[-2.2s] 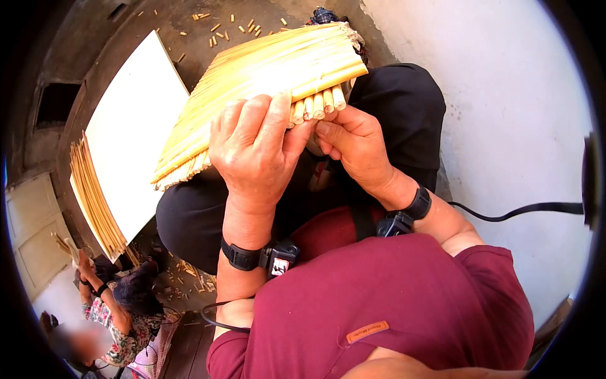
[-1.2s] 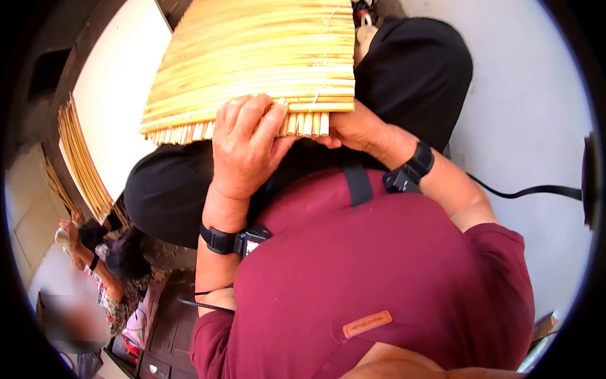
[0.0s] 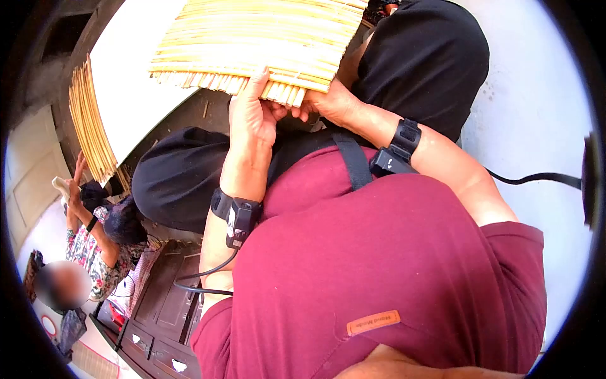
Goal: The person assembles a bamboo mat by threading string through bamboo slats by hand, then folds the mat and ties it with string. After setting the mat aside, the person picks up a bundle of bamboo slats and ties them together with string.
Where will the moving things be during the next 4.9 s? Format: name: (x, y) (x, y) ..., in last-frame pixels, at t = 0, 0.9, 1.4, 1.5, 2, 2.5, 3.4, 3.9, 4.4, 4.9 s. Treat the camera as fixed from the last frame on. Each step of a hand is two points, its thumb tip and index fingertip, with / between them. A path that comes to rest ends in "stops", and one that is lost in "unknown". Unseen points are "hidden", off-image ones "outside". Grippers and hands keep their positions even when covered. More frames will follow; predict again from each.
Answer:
bamboo slat mat: (260, 40) (252, 42) (244, 53) (234, 63) (190, 79) (188, 76) (193, 93) (191, 59) stops
thin white string: hidden hidden (299, 109) hidden hidden hidden hidden (175, 93) (183, 88) (165, 128)
left hand: (263, 68)/(270, 67) (260, 66)/(263, 59) (219, 96)/(214, 79) (212, 107)/(207, 90) (187, 127)/(189, 117) (207, 133)/(202, 127) (203, 118)/(196, 117) (198, 118)/(191, 117) (200, 116)/(194, 117) (192, 121)/(190, 117)
right hand: (287, 83)/(283, 88) (287, 72)/(280, 73) (333, 89)/(329, 74) (320, 87)/(318, 63) (219, 98)/(210, 99) (202, 131)/(200, 128) (104, 149)/(107, 141) (186, 111)/(178, 112) (199, 116)/(202, 109) (151, 112)/(149, 113)

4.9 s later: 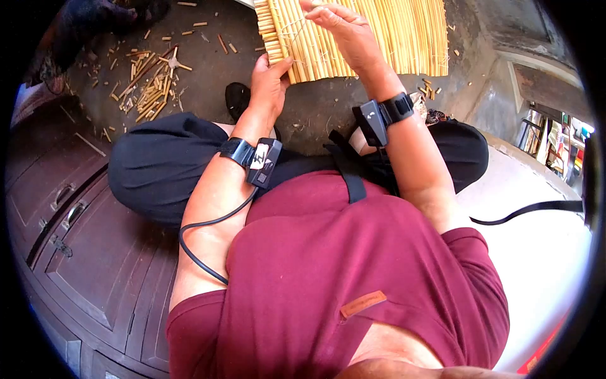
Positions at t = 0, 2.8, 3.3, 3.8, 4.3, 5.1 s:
thin white string: (295, 30) hidden (417, 44) (268, 37) (276, 29) (308, 51)
left hand: (291, 54)/(285, 45) (260, 254)/(253, 238) (378, 28)/(379, 27) outside (249, 6)/outside (291, 51)/(296, 54)
right hand: (324, 9)/(313, 3) (408, 68)/(406, 85) (451, 66)/(444, 62) (450, 9)/(448, 7) (525, 6)/(524, 3) (321, 50)/(319, 48)

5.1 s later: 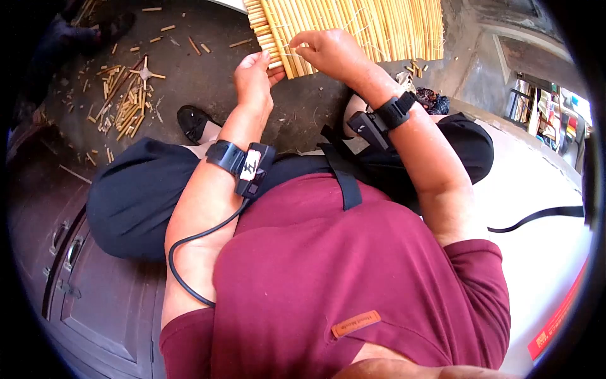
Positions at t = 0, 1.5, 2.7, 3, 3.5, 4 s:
bamboo slat mat: (350, 27) (358, 24) (357, 20) (354, 19) (367, 10) outside
left hand: (267, 48)/(273, 51) (265, 48)/(272, 51) (267, 46)/(273, 49) (267, 48)/(273, 51) (300, 34)/(300, 27) (505, 92)/outside
right hand: (300, 45)/(298, 42) (315, 40)/(300, 40) (303, 40)/(299, 38) (291, 48)/(292, 47) (291, 8)/(299, 10) unknown

